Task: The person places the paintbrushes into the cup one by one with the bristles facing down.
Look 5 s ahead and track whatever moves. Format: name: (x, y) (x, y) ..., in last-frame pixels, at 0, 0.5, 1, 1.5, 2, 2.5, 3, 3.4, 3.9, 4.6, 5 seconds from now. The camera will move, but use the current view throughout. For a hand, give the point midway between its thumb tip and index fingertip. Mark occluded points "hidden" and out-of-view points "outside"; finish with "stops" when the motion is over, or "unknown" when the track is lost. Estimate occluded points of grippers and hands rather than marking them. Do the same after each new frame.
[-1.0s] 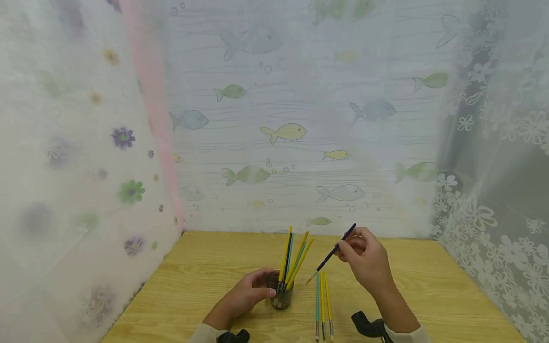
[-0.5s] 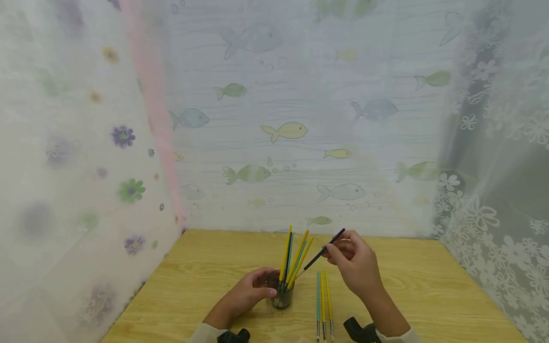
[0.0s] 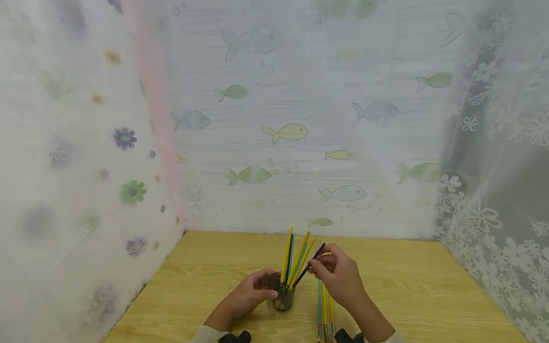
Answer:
thin yellow paintbrush: (331, 311) (331, 311) (331, 311) (331, 311) (331, 311) (331, 311) (331, 311) (331, 311) (334, 308) (341, 305) (340, 300)
right hand: (310, 259) (303, 267) (308, 267) (333, 269) (343, 280) (336, 289) (331, 295) (329, 297) (330, 296) (334, 295) (334, 283)

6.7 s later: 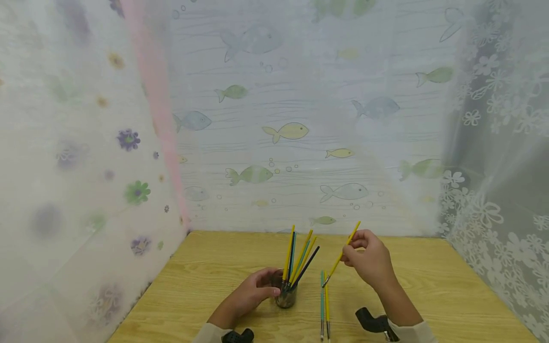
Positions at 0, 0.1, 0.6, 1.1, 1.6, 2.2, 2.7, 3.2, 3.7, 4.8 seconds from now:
thin yellow paintbrush: (341, 255) (341, 255) (337, 251) (330, 252) (322, 254) (308, 265) (304, 271) (306, 274) (303, 275) (301, 274)
right hand: (344, 243) (343, 242) (340, 239) (333, 242) (324, 245) (311, 257) (308, 261) (328, 245) (319, 251) (327, 287)

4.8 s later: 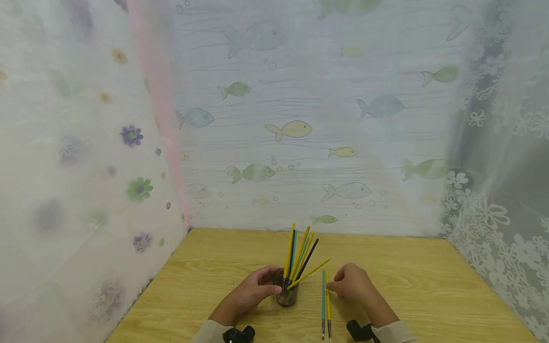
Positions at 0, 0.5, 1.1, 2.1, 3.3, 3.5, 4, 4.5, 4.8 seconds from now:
yellow paintbrush: (329, 304) (329, 305) (339, 306) (345, 302) (343, 291) (341, 284) (341, 276) (340, 265) (338, 261)
teal paintbrush: (323, 303) (323, 303) (336, 304) (344, 303) stops
right hand: (328, 286) (324, 298) (332, 296) (339, 293) (337, 276) (338, 271) (340, 262) (339, 251) (338, 248)

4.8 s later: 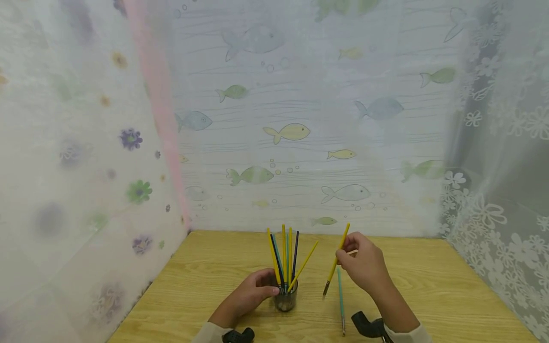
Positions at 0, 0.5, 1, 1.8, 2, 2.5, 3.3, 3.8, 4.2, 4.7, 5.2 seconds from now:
yellow paintbrush: (336, 262) (333, 257) (327, 261) (314, 261) (309, 266) (301, 271) stops
right hand: (336, 249) (333, 246) (326, 249) (317, 252) (312, 255) (300, 266) (309, 264) (330, 272) (334, 282) (334, 291) (333, 287)

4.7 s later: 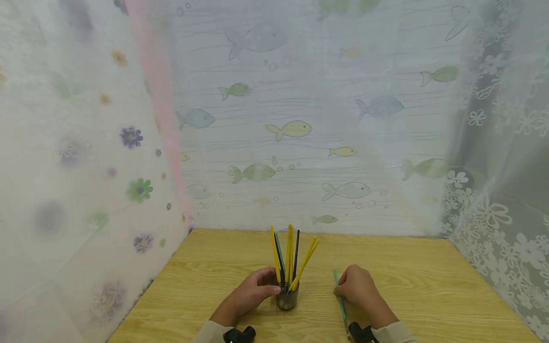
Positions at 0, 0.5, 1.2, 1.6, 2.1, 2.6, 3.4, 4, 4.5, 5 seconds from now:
teal paintbrush: (341, 302) (340, 299) (334, 284) (332, 280) (331, 269) (328, 260) (318, 256) (311, 262) (305, 267) (302, 272)
right hand: (335, 291) (334, 287) (330, 269) (329, 265) (330, 259) (328, 252) (320, 250) (313, 255) (308, 259) (304, 264)

